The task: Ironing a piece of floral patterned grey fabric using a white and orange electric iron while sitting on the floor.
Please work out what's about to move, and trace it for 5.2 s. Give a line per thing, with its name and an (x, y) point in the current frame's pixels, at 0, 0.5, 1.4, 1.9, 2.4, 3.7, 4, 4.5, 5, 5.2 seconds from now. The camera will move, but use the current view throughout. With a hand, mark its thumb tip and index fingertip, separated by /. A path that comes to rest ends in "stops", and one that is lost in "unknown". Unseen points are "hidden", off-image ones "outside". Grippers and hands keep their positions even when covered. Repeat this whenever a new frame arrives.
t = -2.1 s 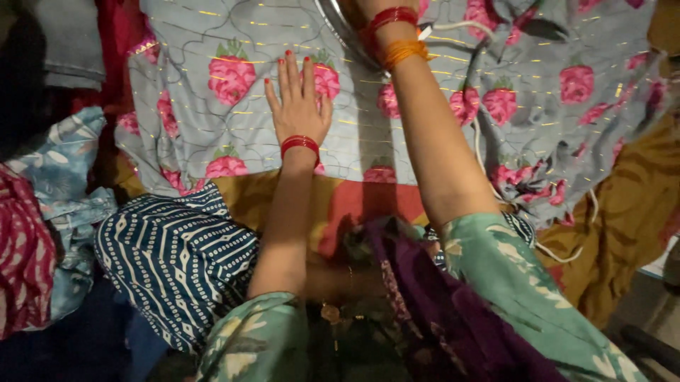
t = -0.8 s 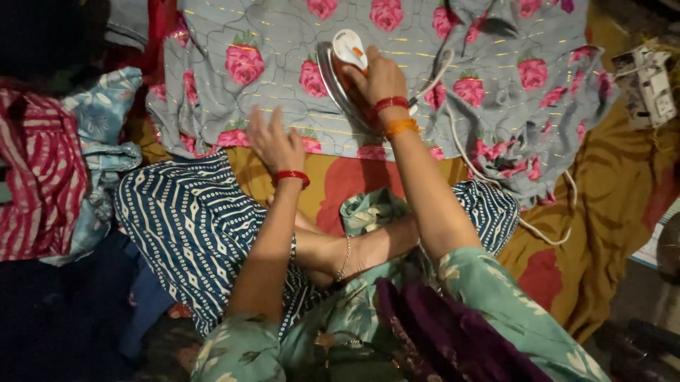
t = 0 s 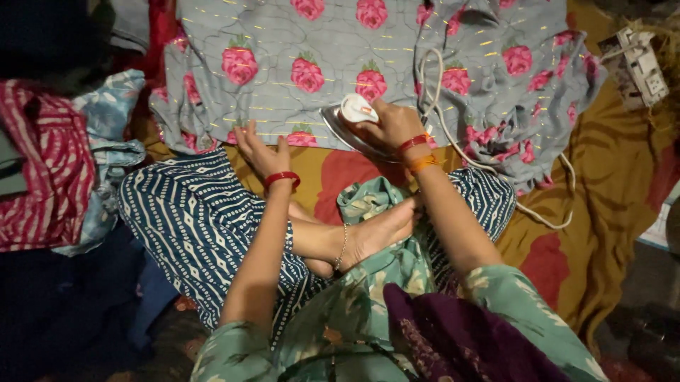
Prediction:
white and orange electric iron: (364, 127) (364, 121) (353, 120) (342, 88) (314, 115) (293, 93) (307, 117) (301, 87) (314, 125) (306, 111)
grey fabric with pink flowers: (372, 62) (375, 55) (371, 61) (383, 64) (368, 61) (378, 70) (377, 71) (378, 80) stops
left hand: (282, 138)/(253, 121) (283, 136)/(281, 135) (264, 120)/(258, 120) (246, 111)/(240, 108) (221, 89)/(220, 80) (229, 97)/(218, 84) (229, 99)/(216, 85) (244, 99)/(217, 89) (251, 104)/(230, 96) (249, 106)/(228, 97)
right hand: (358, 124)/(378, 112) (355, 118)/(375, 105) (344, 117)/(365, 104) (333, 73)/(358, 71) (307, 113)/(329, 102) (282, 80)/(301, 71) (301, 108)/(306, 101) (293, 74)/(307, 72) (303, 111)/(319, 111) (299, 99)/(315, 99)

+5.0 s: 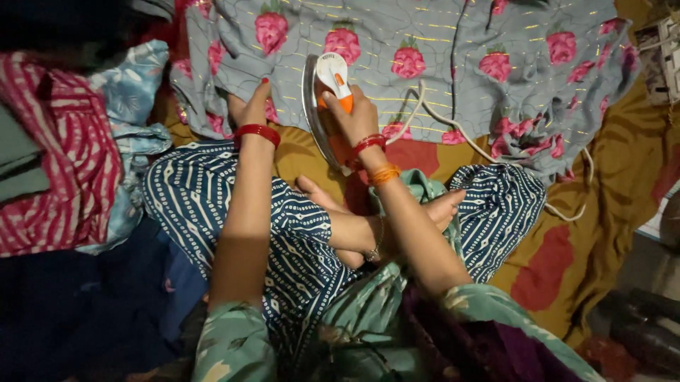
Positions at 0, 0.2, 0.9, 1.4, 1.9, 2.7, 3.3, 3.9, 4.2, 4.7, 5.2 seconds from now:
white and orange electric iron: (336, 109) (328, 94) (343, 116) (343, 83) (346, 93) (364, 104) (373, 76) (408, 75) (409, 67) (438, 79) (444, 88)
grey fabric with pink flowers: (404, 57) (400, 61) (402, 63) (403, 57) (401, 56) (405, 62) (405, 62) (412, 73) (407, 71) (422, 73) (419, 81)
left hand: (267, 83)/(244, 71) (265, 85)/(242, 72) (266, 92)/(245, 79) (267, 93)/(248, 83) (258, 88)/(243, 79) (374, 108)/(348, 74) (375, 80)/(357, 40) (402, 78)/(401, 34) (405, 70)/(401, 26) (434, 85)/(437, 41) (446, 86)/(444, 52)
right hand: (326, 94)/(342, 94) (322, 80)/(338, 79) (336, 102)/(353, 101) (336, 67)/(354, 63) (343, 81)/(361, 80) (401, 99)/(402, 94) (416, 135)/(420, 132) (476, 83)/(487, 72) (506, 78)/(511, 77) (498, 63)/(509, 61) (499, 73)/(504, 74)

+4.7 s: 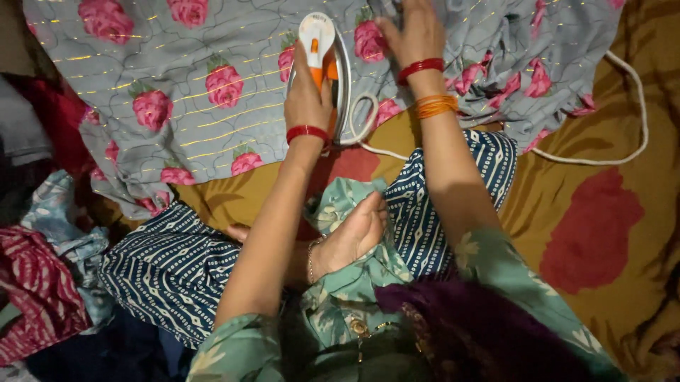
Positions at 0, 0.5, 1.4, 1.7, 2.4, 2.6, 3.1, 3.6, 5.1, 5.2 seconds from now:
white and orange electric iron: (321, 74) (331, 80) (340, 61) (341, 59) (338, 62) (337, 67) (337, 42) (348, 55) (360, 71) (358, 77)
grey fabric with pink flowers: (345, 51) (354, 56) (305, 56) (304, 58) (301, 54) (299, 54) (294, 49) (306, 54) (313, 59) (314, 58)
left hand: (322, 81)/(293, 41) (333, 77)/(307, 46) (353, 57)/(316, 20) (354, 56)/(314, 20) (353, 52)/(316, 13) (351, 60)/(314, 22) (348, 32)/outside (359, 47)/(320, 11) (372, 61)/(336, 28) (370, 68)/(334, 35)
right hand: (387, 14)/(402, 3) (410, 15)/(417, 13) (416, 6)/(423, 1) (409, 9)/(416, 1) (423, 46)/(429, 40) (416, 63)/(434, 42) (443, 78)/(447, 71) (412, 24)/(417, 10) (417, 17)/(419, 20) (416, 18)/(419, 21)

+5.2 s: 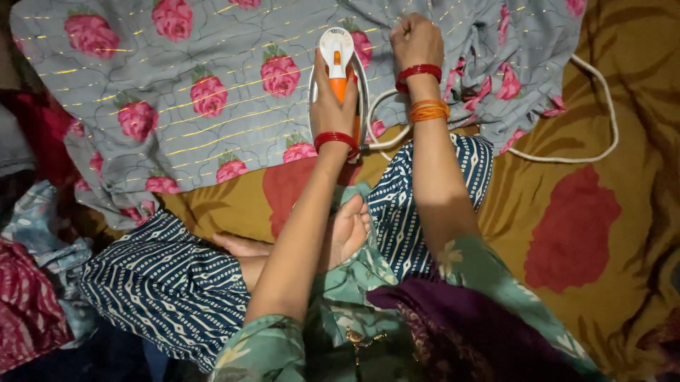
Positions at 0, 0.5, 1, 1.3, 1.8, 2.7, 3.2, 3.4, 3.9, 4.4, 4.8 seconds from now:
white and orange electric iron: (339, 89) (342, 63) (336, 79) (324, 94) (314, 50) (289, 75) (282, 119) (269, 98) (280, 119) (292, 113) (433, 31)
grey fabric with pink flowers: (297, 70) (283, 54) stops
left hand: (351, 80)/(313, 48) (356, 49)/(316, 24) (265, 140)/(233, 113) (259, 147)/(217, 117) (255, 158)/(221, 121) (250, 162)/(219, 134) (251, 162)/(224, 139) (253, 162)/(226, 139) (258, 169)/(231, 142) (258, 170)/(231, 140) (284, 135)/(273, 115)
right hand: (398, 28)/(401, 31) (368, 22)/(380, 27) (330, 85)/(337, 69) (320, 92)/(334, 72) (316, 47)/(327, 22) (290, 68)/(302, 43) (277, 120)/(294, 95) (266, 101)/(278, 70) (291, 106)/(280, 97) (321, 101)/(310, 90) (476, 46)/(479, 38)

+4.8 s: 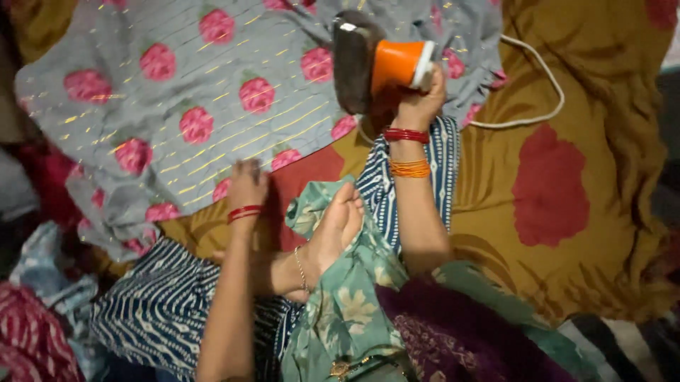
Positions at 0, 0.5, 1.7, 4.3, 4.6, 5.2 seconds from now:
white and orange electric iron: (380, 66) outside (586, 22) (473, 68) stops
grey fabric with pink flowers: (260, 85) (260, 85) (260, 85) (236, 70) (227, 60) (201, 64)
left hand: (268, 171)/(256, 155) (570, 28)/(548, 45) (556, 84)/(518, 74) (354, 85)/(351, 79) (264, 136)/(250, 110) (213, 146)/(200, 139)
right hand: (417, 72)/(419, 65) (534, 52)/(560, 49) (544, 85)/(583, 91) outside (286, 13)/(293, 1) (279, 65)/(282, 60)

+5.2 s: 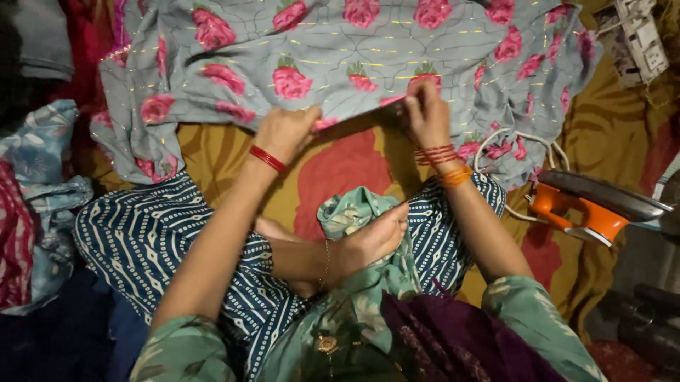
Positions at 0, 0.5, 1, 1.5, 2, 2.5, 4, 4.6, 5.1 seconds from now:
grey fabric with pink flowers: (345, 55) (375, 26) outside (379, 56) (377, 66) (366, 80) (355, 59) (354, 37) (352, 11)

